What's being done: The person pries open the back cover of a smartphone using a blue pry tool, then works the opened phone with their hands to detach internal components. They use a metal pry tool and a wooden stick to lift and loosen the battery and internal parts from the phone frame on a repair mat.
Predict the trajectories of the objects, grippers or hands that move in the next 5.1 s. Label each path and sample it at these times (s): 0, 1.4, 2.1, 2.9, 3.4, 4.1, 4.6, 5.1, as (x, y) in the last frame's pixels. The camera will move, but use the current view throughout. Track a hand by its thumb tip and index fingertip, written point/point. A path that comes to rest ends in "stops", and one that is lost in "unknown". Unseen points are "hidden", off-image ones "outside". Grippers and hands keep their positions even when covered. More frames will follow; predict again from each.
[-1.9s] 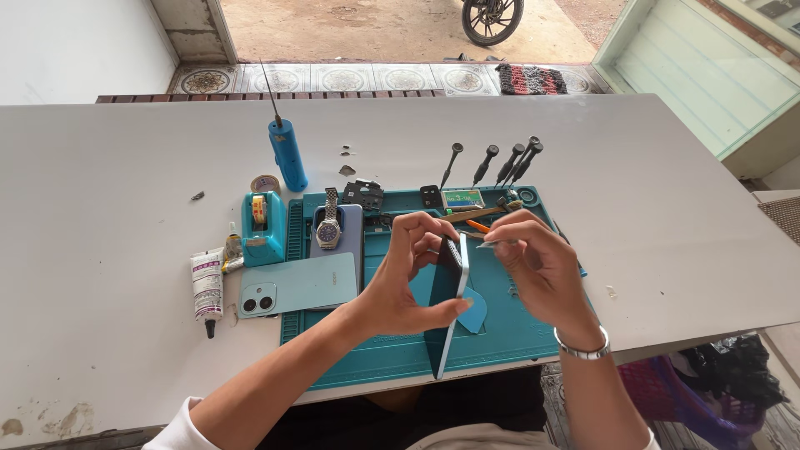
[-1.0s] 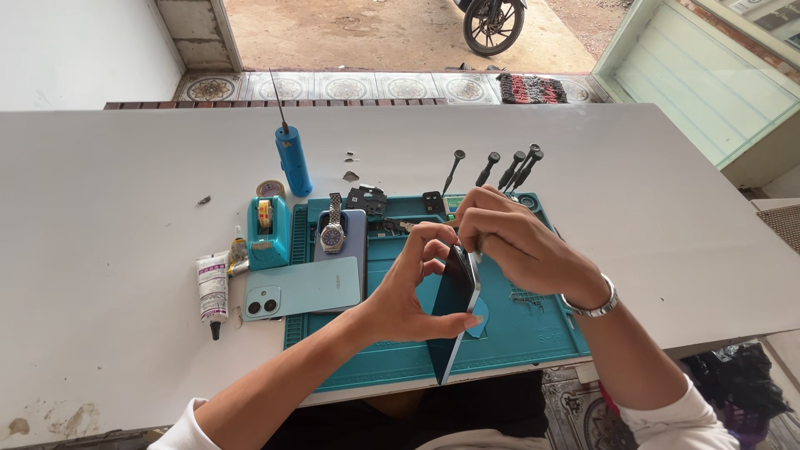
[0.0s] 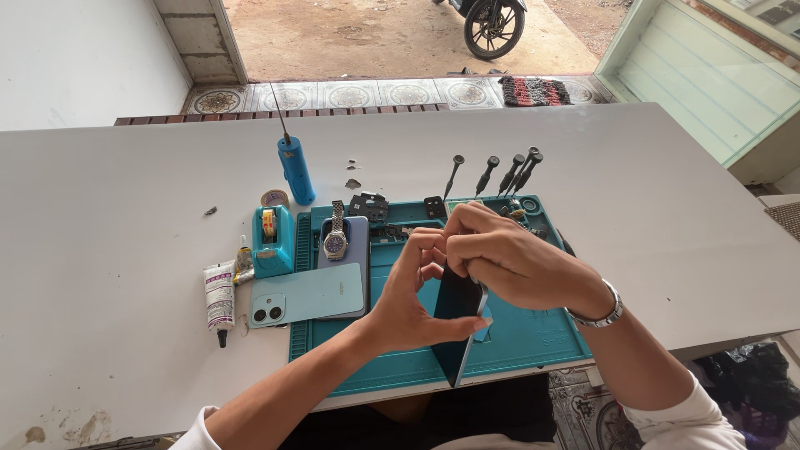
smartphone with black screen and exposed back: (459, 319) (478, 283) (466, 274) (452, 253) (445, 230) (444, 221) stops
thin translucent pry card: hidden (478, 217) (490, 211) (479, 203) (442, 199) (421, 189) (442, 188) (440, 203)
left hand: (479, 324)/(457, 249) (437, 220)/(500, 253) (432, 213)/(482, 237) (425, 181)/(468, 205) (436, 166)/(433, 165) (425, 170)/(429, 164) (432, 192)/(426, 172) (436, 183)/(424, 173)
right hand: (474, 262)/(474, 276) (485, 223)/(488, 216) (489, 219)/(499, 232) (487, 232)/(480, 213) (448, 269)/(457, 228) (431, 262)/(447, 215) (437, 213)/(453, 194) (440, 220)/(453, 221)

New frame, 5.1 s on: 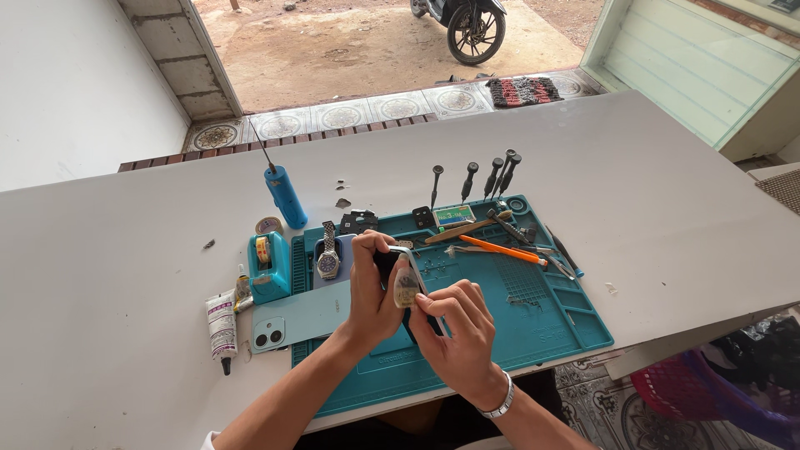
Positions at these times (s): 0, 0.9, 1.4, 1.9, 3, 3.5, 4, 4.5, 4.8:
thin translucent pry card: (405, 286) (415, 284) (420, 287) (455, 268) (448, 293) (441, 292) (457, 288) (471, 285) (459, 274)
left hand: (401, 258)/(386, 249) (397, 256)/(387, 251) (399, 254)/(387, 248) (395, 262)/(383, 258) (412, 274)/(398, 267) (415, 271)/(398, 263) (416, 269)/(399, 261) (413, 267)/(397, 260) (410, 266)/(395, 258)
right hand: (407, 305)/(421, 308) (412, 300)/(427, 303) (409, 288)/(429, 298) (446, 282)/(449, 290) (434, 289)/(439, 293) (426, 293)/(432, 284) (447, 287)/(440, 259) (479, 265)/(476, 278) (456, 279)/(461, 269)

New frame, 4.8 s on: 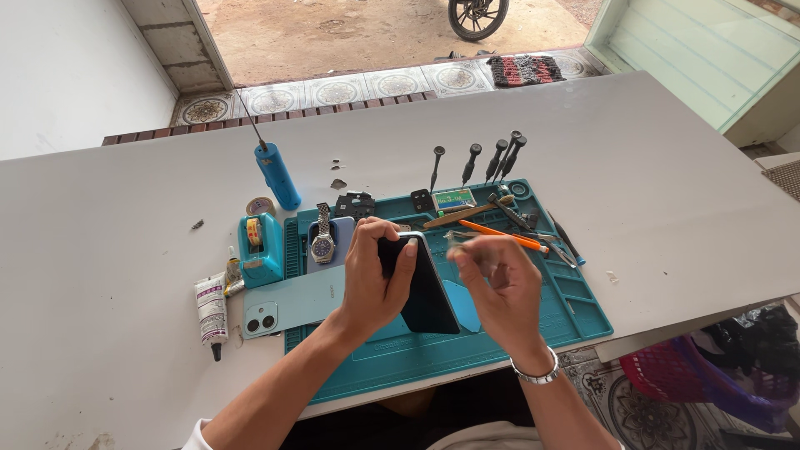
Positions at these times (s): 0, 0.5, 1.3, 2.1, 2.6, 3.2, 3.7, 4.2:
smartphone with black screen and exposed back: (420, 283) (419, 281) (418, 274) (411, 268) (413, 264) (407, 261) (404, 257) (400, 252)
thin translucent pry card: (465, 254) (455, 250) (449, 262) (453, 273) (445, 249) (447, 266) (450, 274) (453, 281)
left hand: (413, 244)/(396, 236) (415, 244)/(398, 235) (410, 235)/(393, 227) (400, 226)/(383, 219) (407, 224)/(386, 214) (401, 218)/(383, 212) (399, 213)/(379, 207) (393, 204)/(372, 200)
right hand: (461, 259)/(467, 249) (445, 259)/(443, 253) (436, 266)/(439, 256) (437, 273)/(439, 263) (428, 249)/(433, 237) (432, 267)/(436, 257) (435, 275)/(439, 262) (438, 281)/(442, 269)

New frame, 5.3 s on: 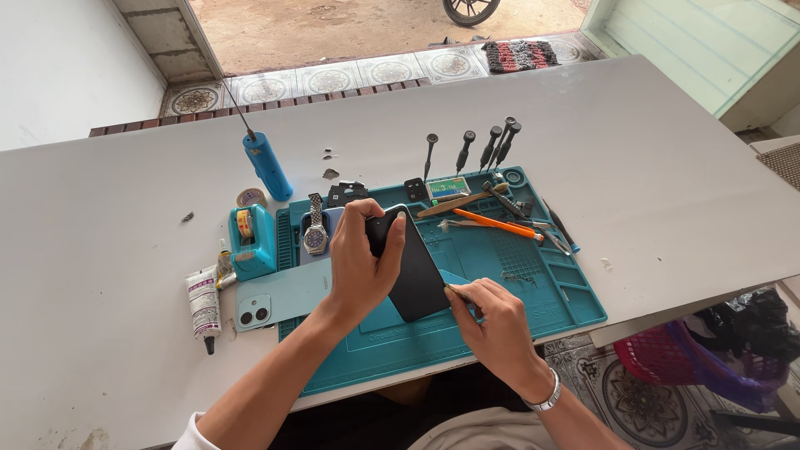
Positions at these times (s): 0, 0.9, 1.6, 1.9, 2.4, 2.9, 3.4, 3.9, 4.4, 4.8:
smartphone with black screen and exposed back: (408, 264) (411, 270) (412, 271) (413, 271) (412, 271) (413, 272) (414, 273) (405, 249) (367, 209) (362, 211)
thin translucent pry card: (458, 294) (461, 304) (460, 304) (459, 299) (442, 277) (452, 285) (453, 296) (453, 276) (438, 252) (429, 261)
left hand: (403, 218)/(383, 215) (422, 234)/(395, 224) (426, 234)/(396, 222) (429, 237)/(396, 223) (424, 231)/(396, 226) (418, 227)/(397, 230) (421, 231)/(399, 232) (420, 200)/(390, 196) (374, 137)/(342, 144) (368, 140)/(337, 150)
right hand: (448, 297)/(450, 294) (452, 309)/(452, 301) (452, 308)/(453, 299) (450, 303)/(452, 295) (439, 283)/(440, 276) (447, 291)/(448, 291) (451, 301)/(455, 303) (449, 283)/(475, 297) (438, 266)/(451, 279) (431, 268)/(456, 299)

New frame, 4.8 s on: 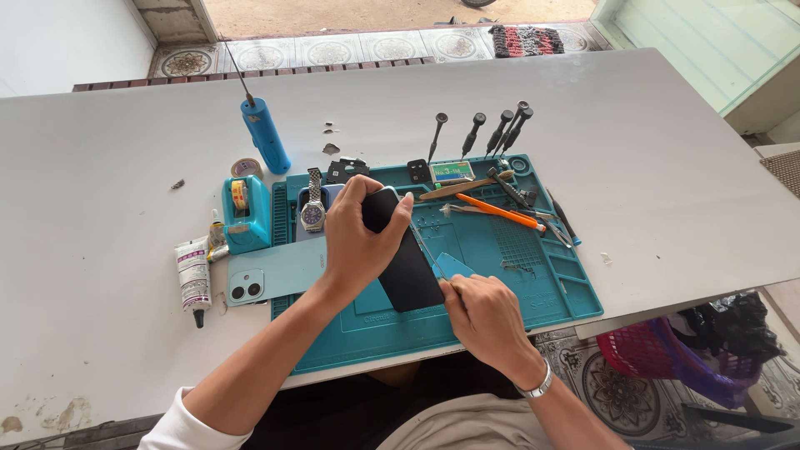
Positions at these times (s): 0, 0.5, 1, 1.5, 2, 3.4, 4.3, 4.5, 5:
smartphone with black screen and exposed back: (401, 249) (397, 263) (381, 267) (392, 260) (388, 250) (371, 225) (374, 231) (379, 228) (380, 228)
thin translucent pry card: (444, 281) (475, 279) hidden hidden hidden (469, 257) stops
left hand: (408, 199)/(384, 204) (373, 197)/(381, 208) (343, 181)/(394, 193) (355, 179)/(377, 196) (350, 189)/(379, 192) (334, 172)/(375, 141) (338, 170)/(386, 150) (350, 169)/(389, 155) (361, 173)/(388, 155)
right hand: (444, 285)/(461, 309) (463, 277)/(465, 273) (457, 270)/(459, 256) (400, 250)/(402, 218) (380, 226)/(380, 203) (377, 299)/(405, 219) (379, 280)/(406, 225) (368, 299)/(404, 223) (373, 292)/(404, 222)

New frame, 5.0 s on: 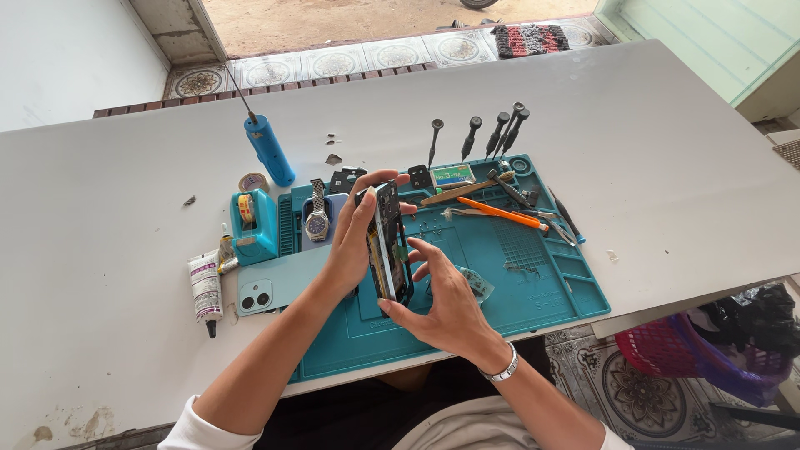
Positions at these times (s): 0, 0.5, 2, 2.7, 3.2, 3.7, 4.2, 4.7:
small whitish scrap: (448, 214) (448, 214) (448, 214) (448, 214) (432, 207) (439, 192) (497, 122) hidden
left hand: (368, 195)/(393, 175) (344, 185)/(379, 168) (347, 184)/(384, 180) (338, 184)/(377, 177) (345, 182)/(375, 175) (348, 185)/(376, 176) stops
right hand: (385, 308)/(411, 239) (381, 309)/(421, 235) (389, 296)/(408, 242) (469, 219)/(471, 207) (439, 213)/(438, 206) (445, 202)/(453, 202) (502, 129)/(501, 123) (504, 156)/(520, 156)

